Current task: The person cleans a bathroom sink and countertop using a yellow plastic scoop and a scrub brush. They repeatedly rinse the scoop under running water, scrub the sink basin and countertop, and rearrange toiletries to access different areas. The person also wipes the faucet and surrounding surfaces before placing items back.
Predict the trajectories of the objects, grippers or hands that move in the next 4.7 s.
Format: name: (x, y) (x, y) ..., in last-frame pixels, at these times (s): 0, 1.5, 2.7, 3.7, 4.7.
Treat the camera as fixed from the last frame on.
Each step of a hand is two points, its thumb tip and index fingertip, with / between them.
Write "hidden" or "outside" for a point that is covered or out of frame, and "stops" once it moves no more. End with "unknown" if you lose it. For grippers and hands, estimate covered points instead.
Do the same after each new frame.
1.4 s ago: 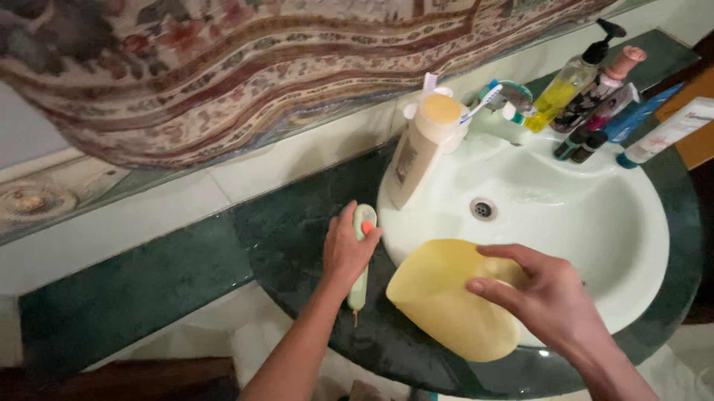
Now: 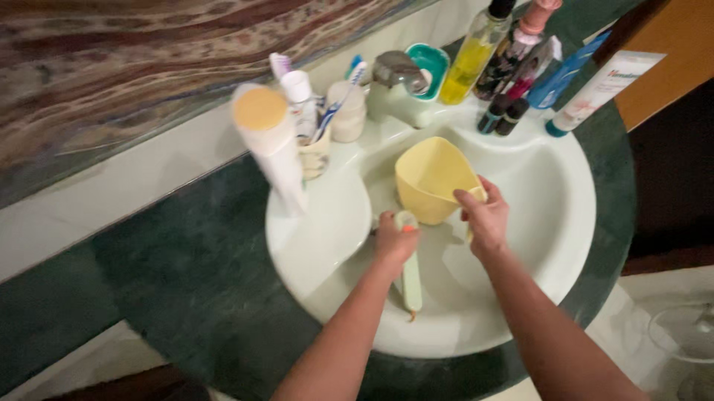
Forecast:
yellow plastic scoop: (437, 180) (443, 161) stops
pale green scrub brush: (409, 262) (432, 229) stops
white shampoo bottle with gold cap: (271, 147) (228, 164) (130, 189) stops
cream cup of toothbrushes and toothpaste: (311, 150) (311, 150) (314, 141) (239, 162) (239, 162)
small white jar: (347, 111) (347, 111) (347, 111) (347, 111) (248, 226)
small orange brush button: (408, 228) (432, 213) stops
left hand: (420, 233)/(394, 212) (276, 212)/(245, 184) (324, 172)/(291, 132) (354, 167)/(324, 131) (258, 271)/(216, 241)
right hand: (457, 192)/(471, 177) (276, 221)/(279, 185) (323, 175)/(334, 140) (372, 156)/(393, 128) (248, 249)/(246, 202)

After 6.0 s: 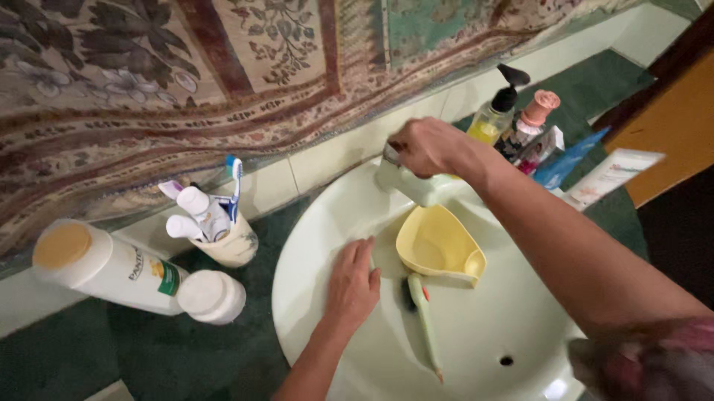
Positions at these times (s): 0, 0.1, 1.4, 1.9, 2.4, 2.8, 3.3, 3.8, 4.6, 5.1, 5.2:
yellow plastic scoop: (438, 243) (438, 243) (437, 248) (482, 261) (513, 162) (507, 212) (457, 239) (461, 243) (476, 250) (447, 245) (451, 240)
pale green scrub brush: (425, 320) (425, 320) (425, 320) (425, 320) (425, 320) (425, 320) (425, 320) (425, 320) (403, 314) (356, 268) (352, 286)
chrome faucet lever: (397, 151) (400, 156) (415, 153) stops
small orange brush button: (425, 294) (425, 294) (425, 294) (425, 294) (425, 294) (425, 294) (425, 294) (425, 294) (411, 314) hidden hidden
left hand: (377, 272)/(370, 238) (377, 271)/(370, 238) (390, 258)/(386, 239) (412, 202)/(397, 159) (428, 153)/(427, 135) (394, 190)/(376, 168) (381, 259)/(356, 227) (398, 242)/(387, 209) (393, 330)/(395, 284) (369, 265)/(376, 236) (367, 287)/(369, 252)
right hand: (410, 160)/(406, 152) (411, 181)/(411, 163) (449, 299)/(446, 270) (497, 266)/(495, 254) (477, 140)/(462, 129) (482, 191)/(471, 179) (473, 270)/(473, 263) (477, 255)/(488, 243) (503, 268)/(512, 240) (465, 265)/(471, 218) (471, 262)/(476, 214)

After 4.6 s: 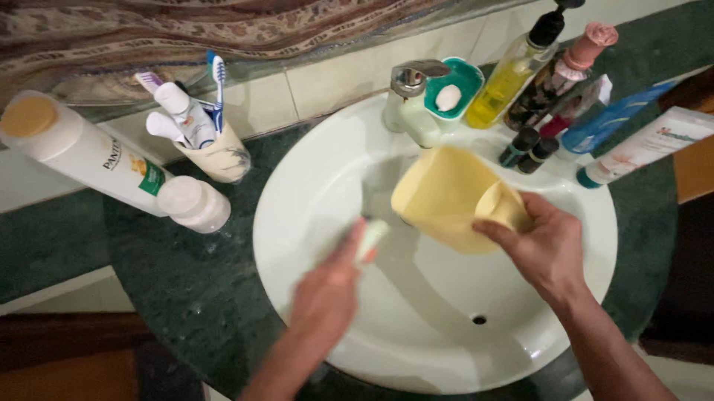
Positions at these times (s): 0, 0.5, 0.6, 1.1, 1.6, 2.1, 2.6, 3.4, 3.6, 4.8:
yellow plastic scoop: (455, 200) (415, 183) (420, 179) (402, 160) (425, 206) (518, 128) (491, 58) (512, 48) (494, 27) (409, 217)
pale green scrub brush: (359, 254) (322, 199) (311, 216) (277, 183) (331, 138) (370, 99) (408, 51) (383, 64) (385, 38) (332, 135)
small orange brush button: (369, 255) hidden hidden hidden hidden hidden (422, 45) (460, 127) (460, 127) hidden
left hand: (347, 268)/(359, 223) (337, 198)/(351, 168) (330, 220)/(339, 184) (290, 191)/(304, 148) (341, 145)/(349, 101) (377, 121)/(377, 53) (413, 66)/(413, 2) (414, 39)/(419, 28) (403, 22)/(401, 23) (368, 130)/(350, 126)
right hand: (479, 224)/(499, 197) (431, 213)/(451, 159) (438, 212)/(457, 155) (407, 190)/(419, 143) (446, 203)/(465, 189) (514, 154)/(580, 68) (483, 99)/outside (494, 72)/outside (482, 73)/outside (463, 216)/(458, 210)

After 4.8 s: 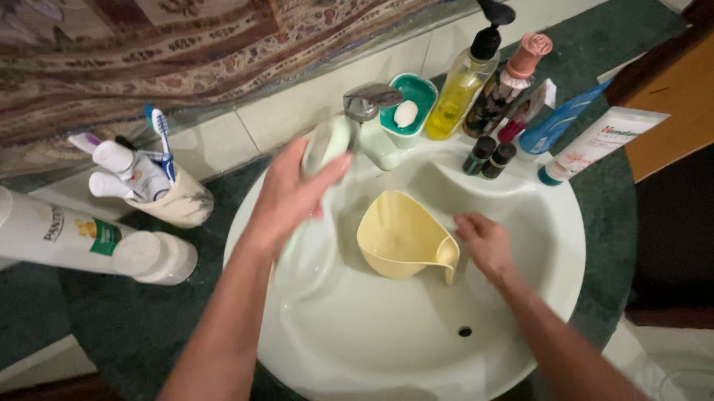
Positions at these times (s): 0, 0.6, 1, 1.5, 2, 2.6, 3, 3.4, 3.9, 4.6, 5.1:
yellow plastic scoop: (404, 235) (405, 233) (395, 249) (391, 238) (397, 228) stops
pale green scrub brush: (315, 173) (336, 258) (352, 260) (349, 232) (365, 230) (371, 281) (351, 283) (323, 290) (310, 277) (316, 298) (296, 314)
small orange brush button: hidden hidden hidden hidden hidden (373, 248) (368, 254) (350, 244) (344, 246) (334, 250) (294, 255)
left hand: (350, 162)/(332, 158) (371, 236)/(344, 215) (377, 258)/(344, 230) (355, 243)/(328, 210) (382, 229)/(353, 203) (408, 261)/(367, 224) (383, 255)/(359, 220) (354, 227)/(346, 206) (331, 216)/(324, 200) (336, 230)/(336, 212) (325, 236)/(321, 215)
right hand: (457, 228)/(451, 222) (410, 267)/(397, 243) (398, 266)/(384, 241) (380, 243)/(369, 220) (445, 202)/(445, 187) (383, 249)/(383, 239) (379, 247)/(384, 246) (363, 225)/(386, 231) (367, 126)/(386, 71) (344, 247)/(345, 240) (334, 237)/(345, 237)

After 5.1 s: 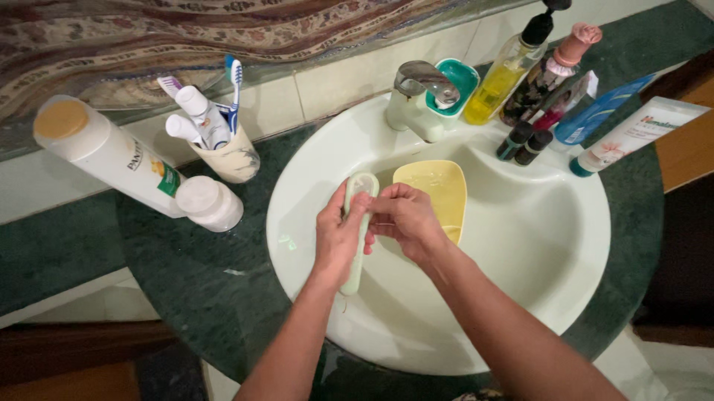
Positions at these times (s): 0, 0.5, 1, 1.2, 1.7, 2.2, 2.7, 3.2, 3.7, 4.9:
yellow plastic scoop: (433, 195) (433, 195) (442, 218) (479, 221) (518, 106) (445, 173) (488, 394) (519, 285) (440, 201) (431, 200)
pale green scrub brush: (356, 234) (291, 217) (299, 204) (299, 204) (299, 204) (335, 246) (372, 289) (404, 340) (444, 318) (463, 320)
chrome faucet lever: (425, 81) (425, 81) (425, 81) (425, 81) (425, 81) (425, 81) (425, 81) (425, 81) (425, 81) (423, 61)
small orange brush button: (339, 200) (306, 202) (303, 197) (302, 195) (302, 195) hidden hidden hidden hidden (416, 242)
left hand: (364, 194)/(359, 177) (315, 201)/(293, 181) (361, 177)/(351, 143) (423, 137)/(431, 80) (427, 80)/(442, 56) (318, 182)/(294, 144) (370, 234)/(368, 199) (409, 259)/(408, 224) (412, 247)/(399, 218) (411, 235)/(392, 200)
right hand: (369, 198)/(379, 200) (460, 231)/(441, 214) (452, 242)/(458, 227) (505, 224)/(488, 198) (549, 83)/(519, 48) (453, 143)/(433, 128) (475, 355)/(457, 330) (531, 269)/(522, 243) (456, 231)/(449, 223) (441, 65)/(421, 59)

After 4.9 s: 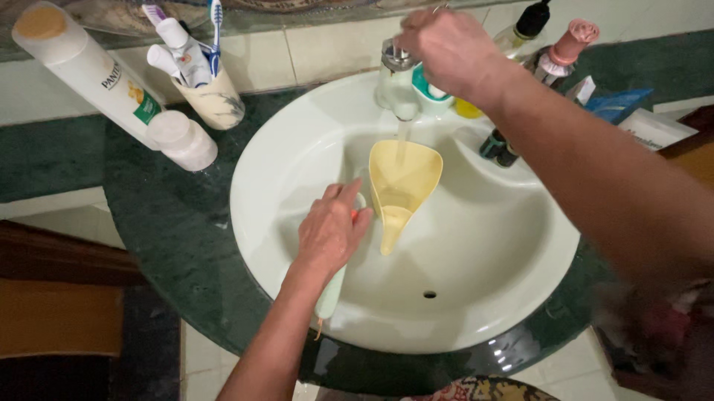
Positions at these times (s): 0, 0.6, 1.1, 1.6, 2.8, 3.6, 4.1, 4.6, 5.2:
pale green scrub brush: (338, 265) (612, 294) (633, 264) (611, 192) (607, 94) (579, 68) (547, 131) (560, 166) (579, 145)
chrome faucet lever: (402, 49) (426, 63) stops
small orange brush button: (355, 214) hidden hidden hidden hidden hidden hidden hidden (562, 129)
white Himalaya tube: (653, 131) (653, 131) (653, 131) (653, 131) (653, 131) (653, 131) (653, 131) (653, 131) (606, 166)
blue tube: (617, 106) (617, 106) (617, 106) (617, 106) (617, 106) (617, 106) (617, 106) (617, 106) (591, 139)
left hand: (367, 215)/(357, 180) (599, 276)/(601, 227) (602, 227)/(581, 197) (576, 220)/(554, 204) (592, 136)/(568, 107) (607, 140)/(574, 114) (585, 225)/(575, 205) (542, 238)/(525, 226) (548, 198)/(516, 174)
right hand: (422, 57)/(403, 48) (598, 240)/(582, 231) (592, 261)/(603, 214) (563, 209)/(581, 175) (590, 107)/(590, 85) (556, 86)/(566, 55) (530, 153)/(523, 124) (551, 174)/(551, 143) (530, 177)/(521, 149)

